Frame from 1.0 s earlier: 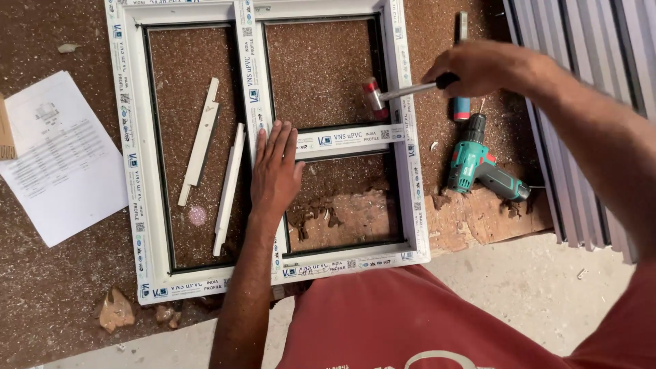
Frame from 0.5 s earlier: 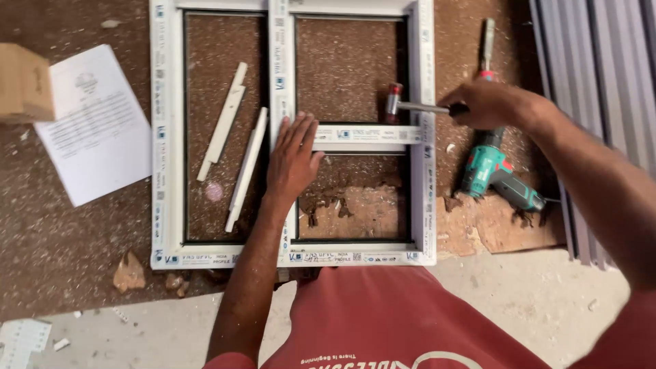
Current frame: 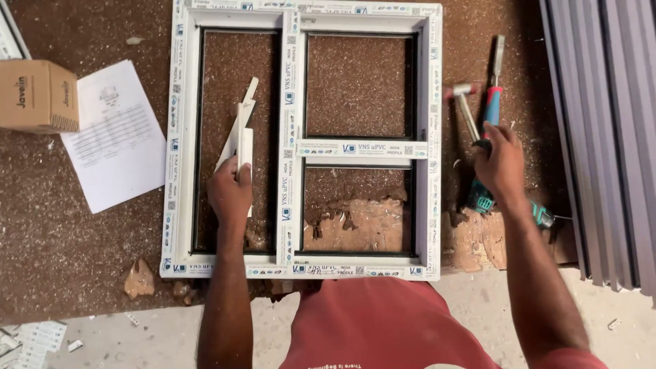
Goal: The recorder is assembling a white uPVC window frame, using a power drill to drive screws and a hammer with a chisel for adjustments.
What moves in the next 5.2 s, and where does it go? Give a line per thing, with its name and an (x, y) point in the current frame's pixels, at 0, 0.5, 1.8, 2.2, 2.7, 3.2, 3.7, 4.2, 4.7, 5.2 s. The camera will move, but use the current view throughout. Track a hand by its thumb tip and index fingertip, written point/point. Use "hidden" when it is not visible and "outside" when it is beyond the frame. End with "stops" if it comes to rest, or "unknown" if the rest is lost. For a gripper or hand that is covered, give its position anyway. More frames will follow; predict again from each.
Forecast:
red-faced mallet hammer with black grip: (475, 133) (470, 140) (470, 140) (470, 140) (470, 140) (470, 140) (483, 113) (394, 115) (394, 65) (364, 131)
white uPVC glazing bead strip: (244, 159) (332, 126) (303, 80) (306, 79) (304, 78) (309, 75) (306, 76) (305, 78) (299, 78) (309, 86)
left hand: (252, 168)/(247, 163) (327, 134)/(339, 124) (292, 141)/(278, 125) (292, 142)/(278, 126) (291, 135)/(281, 118) (308, 108)/(299, 92) (290, 100)/(288, 83) (285, 105)/(282, 87) stops
right hand: (479, 148)/(488, 120) (336, 137)/(339, 106) (299, 95)/(303, 74) (305, 94)/(309, 73) (301, 93)/(303, 68) (360, 86)/(362, 63) (482, 120)/(482, 100) (408, 128)/(381, 98) (404, 73)/(396, 70) (387, 116)/(367, 125)

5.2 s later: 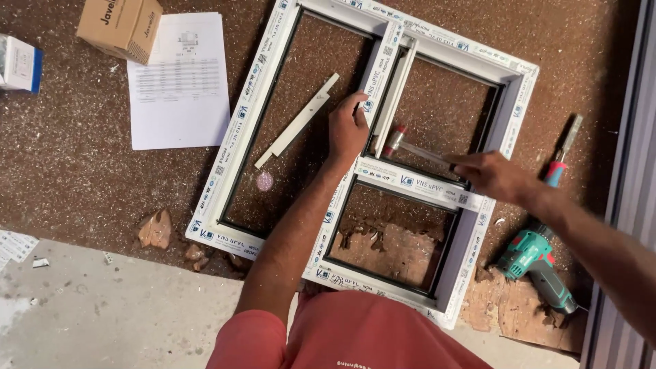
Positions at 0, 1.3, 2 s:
red-faced mallet hammer with black grip: (447, 163) (538, 192) (531, 187)
left hand: (363, 107)/(367, 94) (396, 120)/(389, 114) (391, 122)/(389, 102)
right hand: (474, 156)/(449, 158) (539, 186)/(564, 168) (393, 103)/(397, 86)

